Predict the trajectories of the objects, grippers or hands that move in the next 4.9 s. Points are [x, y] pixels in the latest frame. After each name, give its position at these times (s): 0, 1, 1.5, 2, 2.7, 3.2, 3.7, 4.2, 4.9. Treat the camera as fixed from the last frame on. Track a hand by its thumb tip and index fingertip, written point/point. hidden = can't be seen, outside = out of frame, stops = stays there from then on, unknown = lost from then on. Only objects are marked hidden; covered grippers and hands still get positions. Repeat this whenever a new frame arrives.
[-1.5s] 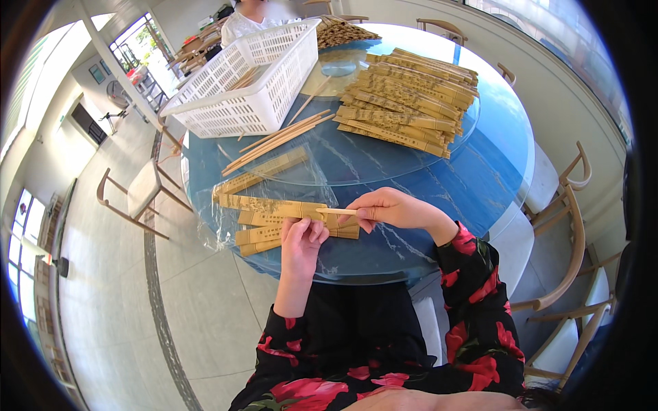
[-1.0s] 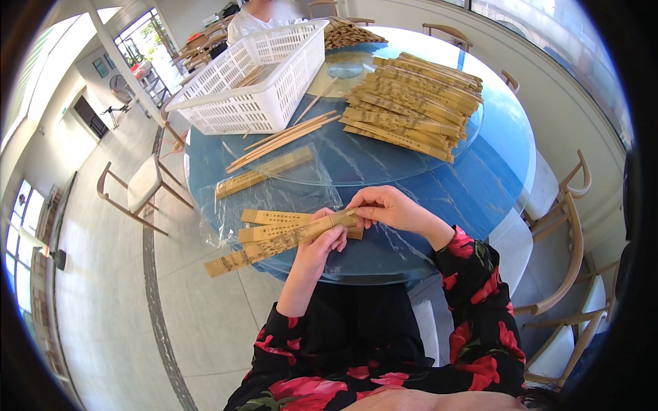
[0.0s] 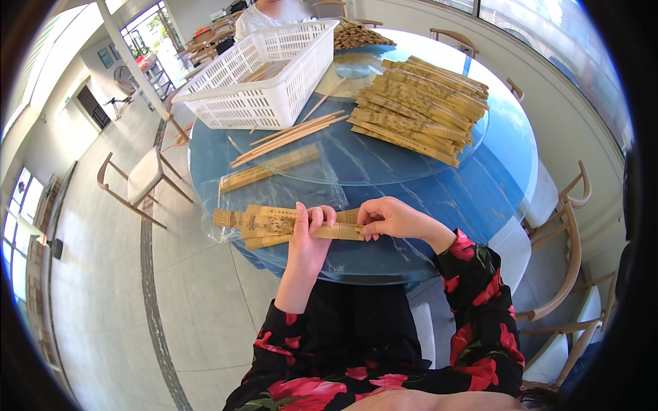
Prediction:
printed tan paper chopstick sleeve: [288, 225] [292, 222] [297, 220] [283, 230] [280, 233] [277, 230] [270, 228] [280, 221] [295, 202]
wooden chopstick: hidden [298, 135] [316, 98] [401, 157] [387, 172] [366, 189] [329, 208] hidden hidden
left hand: [295, 202]/[310, 232] [301, 195]/[325, 214] [293, 197]/[317, 216] [266, 214]/[291, 225] [265, 214]/[290, 225] [286, 209]/[299, 209] [286, 210]/[298, 211] [287, 208]/[307, 201] [248, 195]/[258, 196]
right hand: [360, 230]/[360, 229] [305, 132]/[304, 133] [324, 114]/[327, 109] [414, 144]/[407, 148] [385, 169]/[368, 177] [367, 180]/[345, 178] [375, 173]/[362, 192] [352, 199]/[363, 220] [359, 195]/[364, 213]

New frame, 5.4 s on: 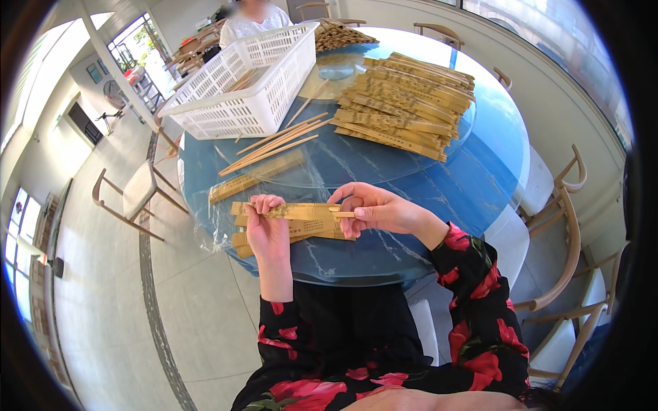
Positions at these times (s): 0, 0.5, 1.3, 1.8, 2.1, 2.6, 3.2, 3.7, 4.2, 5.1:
printed tan paper chopstick sleeve: [286, 211] [284, 213] [289, 199] [395, 103] [400, 99] hidden hidden hidden hidden hidden
left hand: [242, 202]/[249, 202] [240, 204]/[249, 205] [254, 202]/[261, 180] [274, 195]/[291, 180] [295, 196]/[299, 184] [297, 221]/[292, 205] [296, 219]/[291, 209] [298, 218]/[296, 212] [312, 230]/[309, 223] [312, 230]/[309, 224]
right hand: [353, 208]/[330, 203] [341, 215]/[319, 205] [349, 184]/[342, 190] [430, 115]/[426, 119] [437, 112]/[450, 102] [333, 200]/[335, 192] [334, 211]/[336, 199] [349, 179]/[352, 177] [321, 157]/[318, 150] [320, 138]/[318, 135]

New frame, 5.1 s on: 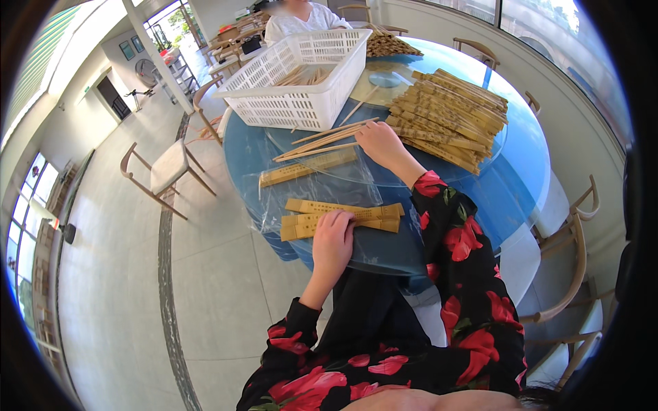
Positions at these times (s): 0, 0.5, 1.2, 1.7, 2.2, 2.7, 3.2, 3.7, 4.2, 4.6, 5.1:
printed tan paper chopstick sleeve: [342, 218] [308, 208] [322, 180] [329, 187] [333, 191] [327, 209] [325, 202] [315, 204] [312, 204] [300, 200] [292, 201]
wooden chopstick: [327, 145] [403, 147] [421, 222] [407, 229] [406, 229] [409, 227] [407, 230] [412, 227] [442, 175] [386, 192] [392, 191]
left hand: [351, 224]/[350, 217] [297, 204]/[301, 197] [276, 168]/[291, 162] [351, 203]/[353, 194] [361, 207]/[359, 194] [368, 214]/[366, 200] [359, 213]/[363, 204] [350, 208]/[354, 201] [353, 205]/[359, 198] [326, 201]/[329, 193] [323, 208]/[320, 198]
right hand: [363, 141]/[361, 137] [460, 108]/[451, 106] [372, 182]/[374, 198] [368, 207]/[367, 213] [368, 210]/[368, 215] [370, 209]/[371, 213] [365, 209]/[369, 216] [376, 195]/[367, 206] [480, 139]/[459, 129] [389, 197]/[378, 183] [389, 197]/[378, 188]

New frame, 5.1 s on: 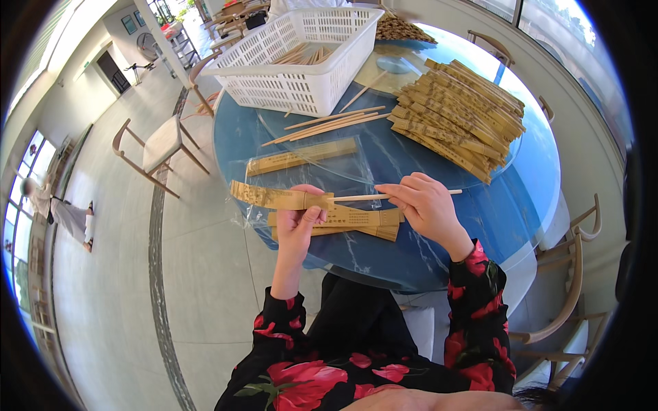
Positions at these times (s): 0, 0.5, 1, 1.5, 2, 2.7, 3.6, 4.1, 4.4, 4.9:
printed tan paper chopstick sleeve: [281, 198] [286, 201] [309, 198] [276, 170] [316, 178] [313, 186] [311, 198] stops
wooden chopstick: [396, 195] [390, 202] [379, 208] [332, 191] hidden hidden hidden hidden hidden hidden
wooden chopstick: hidden hidden hidden hidden hidden [336, 125] [336, 125] [331, 129] [332, 130] [384, 111]
left hand: [316, 205]/[315, 193] [329, 206]/[327, 190] [371, 208]/[370, 191] [319, 193]/[315, 171] [348, 210]/[350, 183] [361, 217]/[363, 196] [344, 199]/[351, 195] [342, 199]/[350, 196] [339, 198]/[346, 194] [336, 200]/[344, 196]
right hand: [392, 200]/[381, 188] [388, 206]/[378, 197] [385, 210]/[377, 189] [385, 214]/[375, 200] [380, 220]/[363, 193] [379, 221]/[366, 197] [366, 132]/[363, 125] [359, 124]/[358, 124] [358, 127]/[356, 125] [410, 155]/[396, 137]

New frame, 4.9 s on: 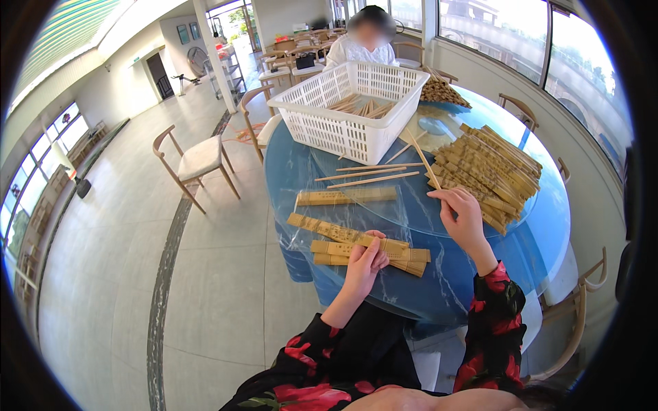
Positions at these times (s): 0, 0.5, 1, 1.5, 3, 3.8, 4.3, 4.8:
printed tan paper chopstick sleeve: [347, 235] [340, 240] [334, 241] [337, 242] [357, 233] [365, 235] [368, 237] [426, 194]
wooden chopstick: [427, 166] [451, 224] [448, 228] [433, 240] hidden hidden hidden hidden
left hand: [374, 239]/[381, 237] [358, 240]/[366, 236] [350, 238]/[359, 234] [358, 241]/[364, 235] [311, 207]/[326, 195] [324, 213]/[332, 210] [336, 216]/[340, 219] [380, 234]/[393, 230]
right hand: [443, 207]/[434, 190] [470, 210]/[462, 218] [465, 216]/[461, 223] [436, 234]/[432, 238] [418, 258]/[409, 248] [410, 263]/[398, 245] [413, 253]/[400, 240] [476, 204]/[472, 208]

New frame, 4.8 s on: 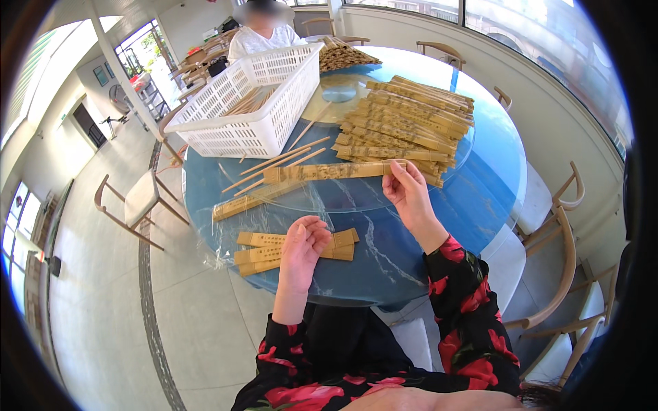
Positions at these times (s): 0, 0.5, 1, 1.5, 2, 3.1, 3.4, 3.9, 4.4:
printed tan paper chopstick sleeve: [332, 171] [394, 133] [396, 127] [396, 127] [396, 127] hidden hidden hidden hidden
wooden chopstick: [280, 171] [280, 171] [280, 171] [289, 177] [349, 213] [349, 230] [350, 230] [347, 223] [360, 201]
printed tan paper chopstick sleeve: [296, 247] [296, 247] [296, 247] [296, 247] [296, 247] [296, 247] [296, 247] [295, 247] [264, 224]
left hand: [297, 226]/[312, 218] [310, 228]/[323, 222] [303, 220]/[306, 215] [252, 203]/[252, 202] [306, 245]/[301, 236] [300, 253]/[301, 241] [302, 252]/[301, 241] [297, 244]/[295, 240] [292, 229]/[292, 225]
right hand: [395, 162]/[392, 168] [437, 144]/[449, 134] [394, 166]/[390, 148] [365, 195]/[355, 184] [353, 213]/[340, 207] [347, 245]/[348, 232] [349, 236]/[350, 232] [349, 224]/[349, 221] [358, 204]/[356, 203]

